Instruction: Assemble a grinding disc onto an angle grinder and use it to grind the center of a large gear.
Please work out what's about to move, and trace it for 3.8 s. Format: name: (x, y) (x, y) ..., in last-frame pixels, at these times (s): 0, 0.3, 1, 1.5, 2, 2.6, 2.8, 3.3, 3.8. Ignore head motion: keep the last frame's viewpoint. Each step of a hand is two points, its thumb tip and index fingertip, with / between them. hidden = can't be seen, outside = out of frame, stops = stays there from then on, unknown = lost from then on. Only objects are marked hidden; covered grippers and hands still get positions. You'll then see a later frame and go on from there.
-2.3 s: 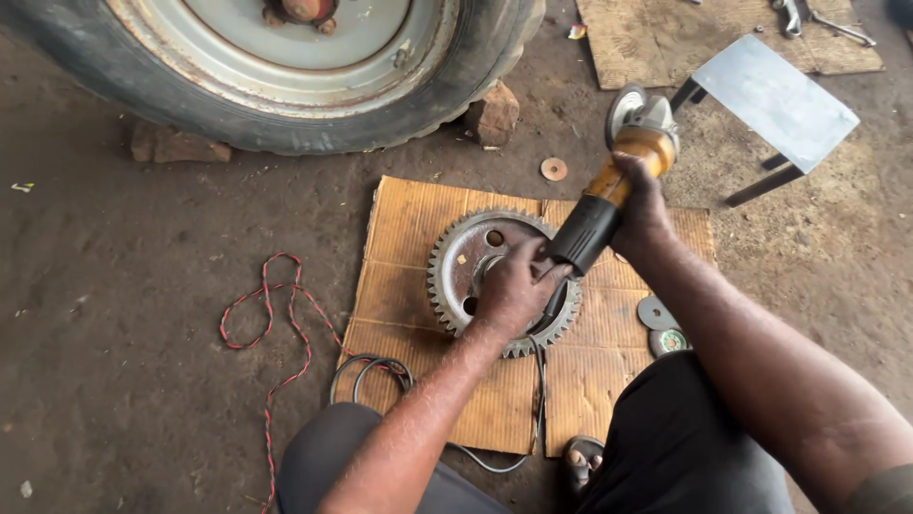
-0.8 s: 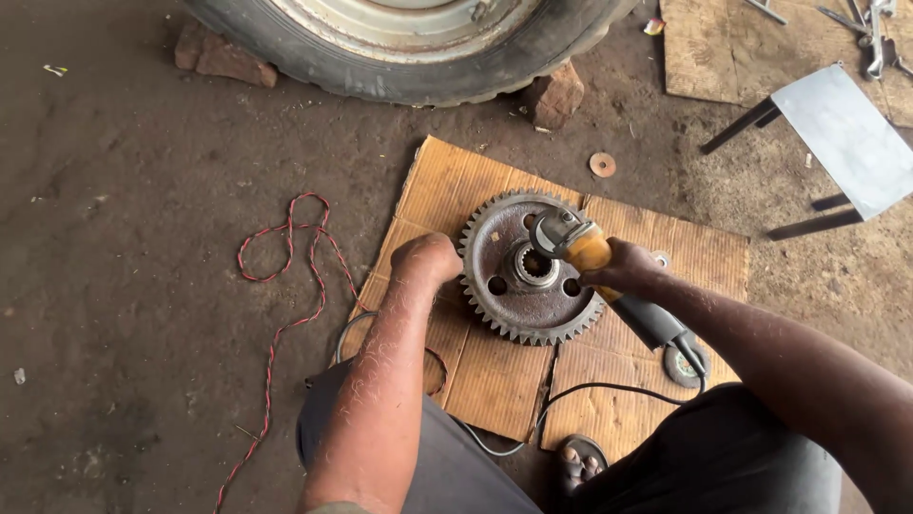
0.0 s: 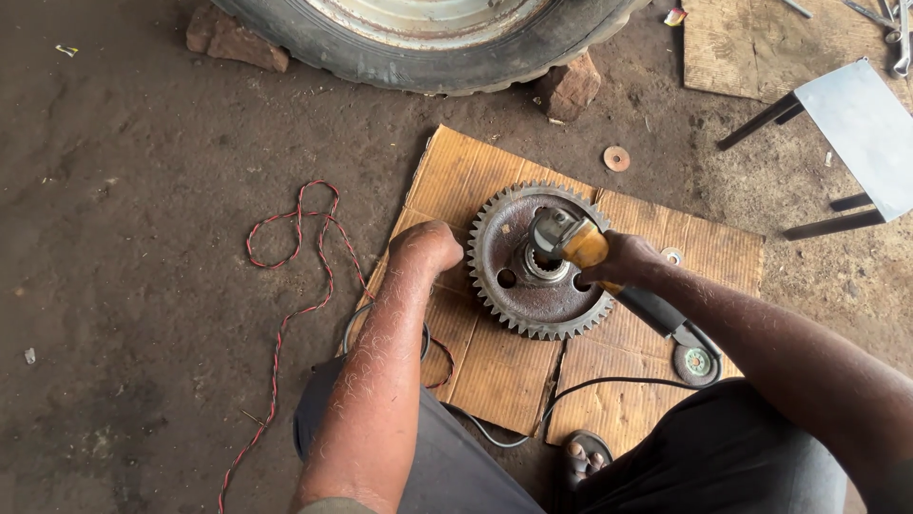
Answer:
yellow and black angle grinder: (602, 266) (599, 261) (604, 255) (604, 264) (628, 281) (628, 305) (614, 314) (613, 304) (615, 298)
left hand: (442, 251)/(438, 251) (442, 251)/(436, 246) (437, 248)/(431, 245) (436, 244)/(431, 241) (424, 248)/(419, 244) (394, 260)/(388, 257) (398, 258)/(386, 256) (395, 256)/(382, 255) (388, 257)/(377, 256)
right hand: (579, 283)/(597, 254) (582, 280)/(597, 249) (590, 279)/(594, 243) (592, 291)/(597, 251) (618, 310)/(621, 277) (613, 324)/(624, 295) (602, 333)/(613, 299) (599, 322)/(614, 293) (598, 317)/(613, 282)

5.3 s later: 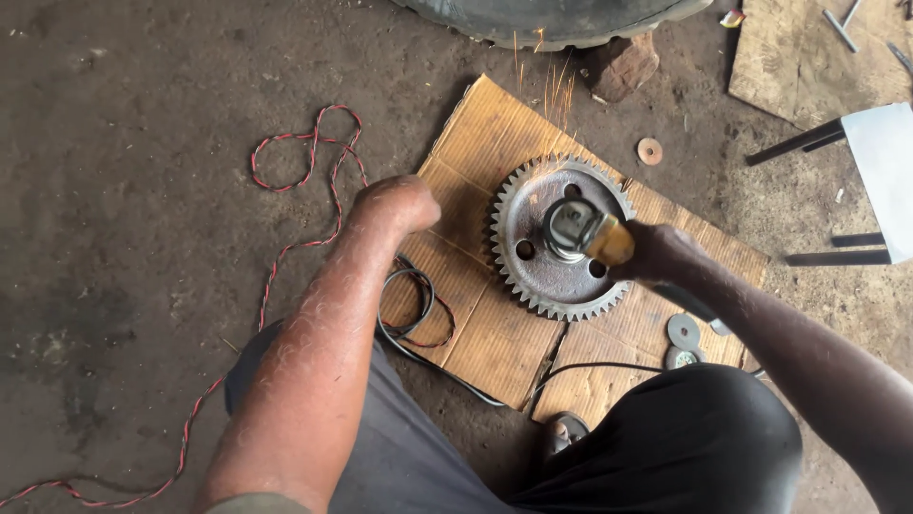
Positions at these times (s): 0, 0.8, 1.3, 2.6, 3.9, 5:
yellow and black angle grinder: (625, 251) (629, 265) (650, 298) (627, 306) (660, 268) (638, 243)
left hand: (416, 211)/(413, 205) (426, 205)/(422, 201) (426, 205)/(422, 200) (428, 208)/(423, 204) (439, 211)/(433, 207) (440, 206)/(435, 204)
right hand: (609, 276)/(619, 235) (619, 291)/(626, 255) (637, 321)/(649, 282) (609, 324)/(626, 281) (648, 256)/(651, 250) (614, 258)/(632, 229)

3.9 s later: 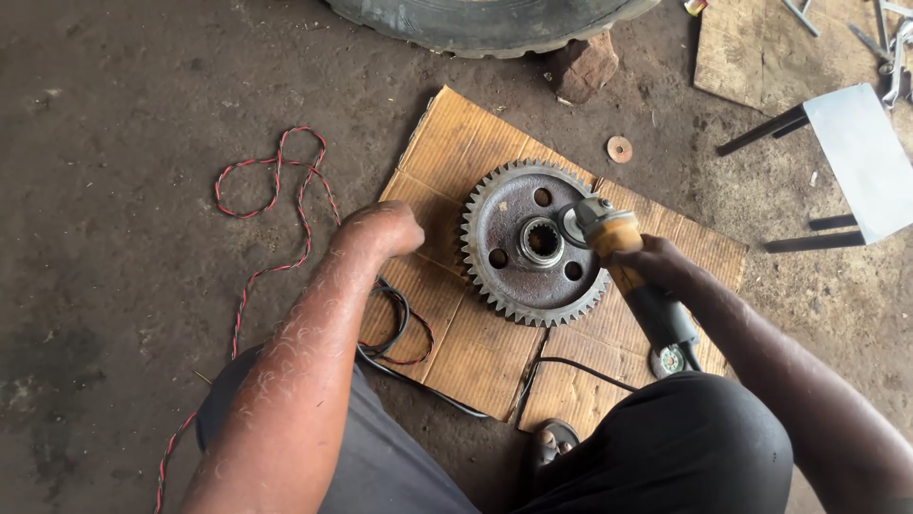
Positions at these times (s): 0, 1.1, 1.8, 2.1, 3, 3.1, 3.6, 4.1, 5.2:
yellow and black angle grinder: (628, 271) (604, 249) (595, 249) (592, 259) (603, 293) (602, 294) (596, 291) (653, 300) (628, 330)
left hand: (404, 235)/(400, 231) (405, 231)/(401, 228) (404, 228)/(398, 226) (401, 226)/(397, 223) (397, 226)/(393, 223) (396, 225)/(391, 222) (398, 224)/(393, 220) (405, 236)/(399, 232) (655, 396)/(634, 375)
right hand: (614, 260)/(618, 254) (581, 265)/(596, 236) (579, 276)/(588, 235) (584, 288)/(586, 244) (593, 318)/(599, 271) (592, 319)/(598, 272) (582, 316)/(590, 262) (630, 318)/(657, 281) (613, 310)/(617, 316)

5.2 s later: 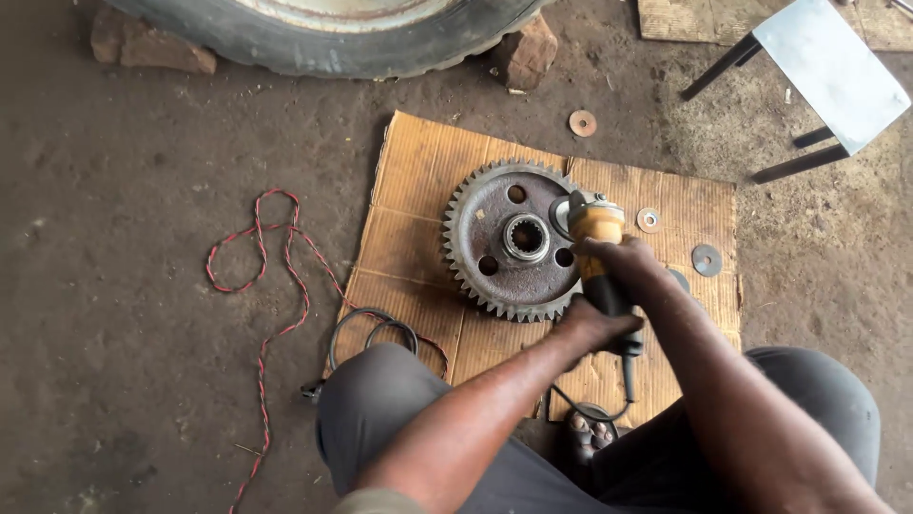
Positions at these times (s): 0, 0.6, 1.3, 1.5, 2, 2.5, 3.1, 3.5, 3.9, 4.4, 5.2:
yellow and black angle grinder: (601, 264) (596, 262) (597, 268) (589, 263) (598, 265) (596, 257) (615, 244) (659, 262) (629, 315) (607, 321) (532, 298)
left hand: (640, 321)/(619, 305) (649, 312)/(640, 305) (645, 318)/(636, 312) (639, 311)/(631, 305) (649, 307)/(641, 307) (648, 296)/(640, 294) (648, 313)/(616, 292) (669, 350)/(612, 300) (654, 383)/(590, 338) (613, 331)/(573, 315) (512, 246)/(490, 250)
right hand: (579, 248)/(588, 253) (574, 251)/(595, 255) (574, 256)/(595, 266) (564, 253)/(585, 259) (575, 254)/(600, 260) (569, 254)/(596, 249) (600, 230)/(605, 234) (656, 238)/(656, 238) (624, 300)/(618, 309) (600, 296)/(591, 315) (538, 268)/(544, 306)

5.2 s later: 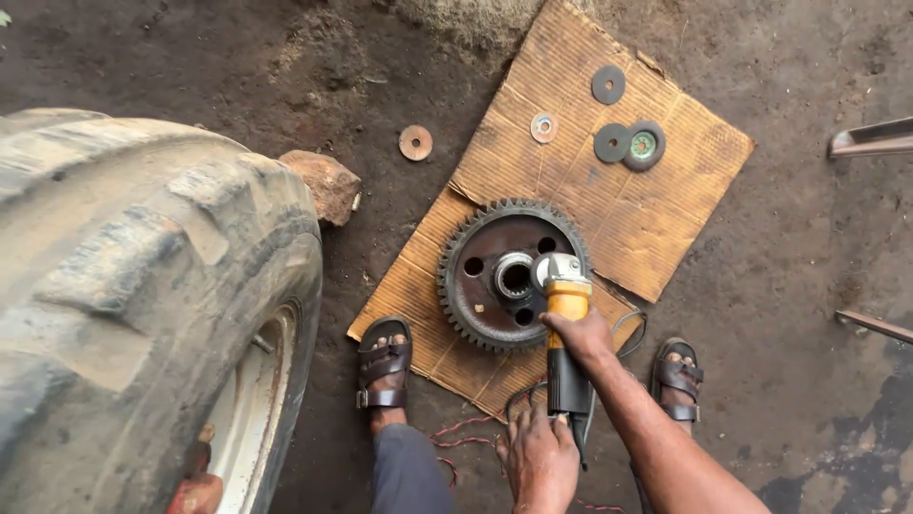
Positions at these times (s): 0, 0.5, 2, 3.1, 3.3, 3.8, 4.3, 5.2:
yellow and black angle grinder: (566, 333) (568, 324) (552, 332) (582, 301) (569, 299) (567, 296) (582, 322) (570, 359)
left hand: (561, 420)/(544, 410) (548, 428)/(536, 421) (550, 435)/(536, 420) (545, 424)/(531, 411) (544, 424)/(533, 413) (543, 419)/(531, 405) stops
right hand: (545, 316)/(571, 311) (547, 310)/(577, 305) (531, 336)/(567, 301) (555, 299)/(586, 286) (544, 300)/(575, 283) (541, 301)/(573, 278) (560, 306)/(578, 299) (558, 333)/(564, 345)

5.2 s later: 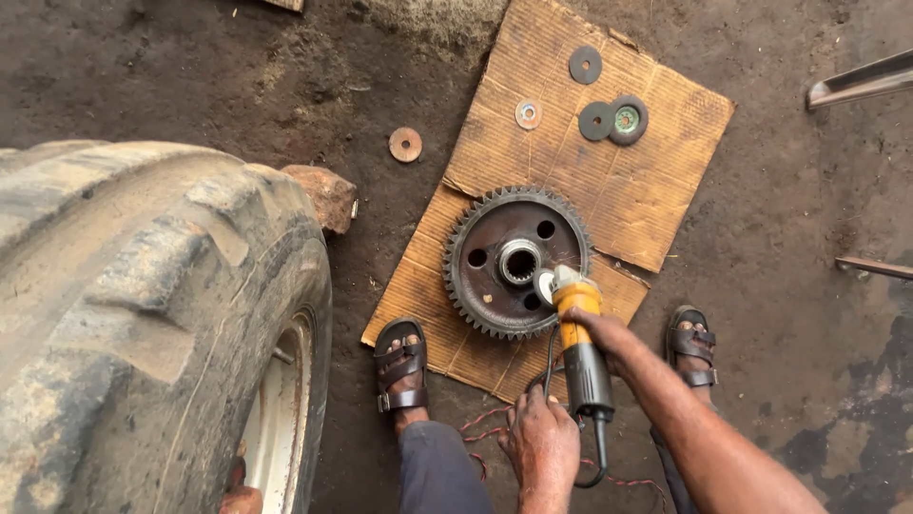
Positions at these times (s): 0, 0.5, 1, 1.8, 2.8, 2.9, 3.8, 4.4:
yellow and black angle grinder: (578, 338) (565, 331) (559, 328) (558, 339) (554, 342) (556, 351) (562, 322) (567, 307)
right hand: (562, 314)/(570, 325) (548, 318)/(560, 317) (543, 313)/(557, 311) (545, 324)/(554, 322) (538, 328)/(551, 325) (542, 336)/(550, 331) (558, 297)/(551, 310) (559, 283)/(550, 297)

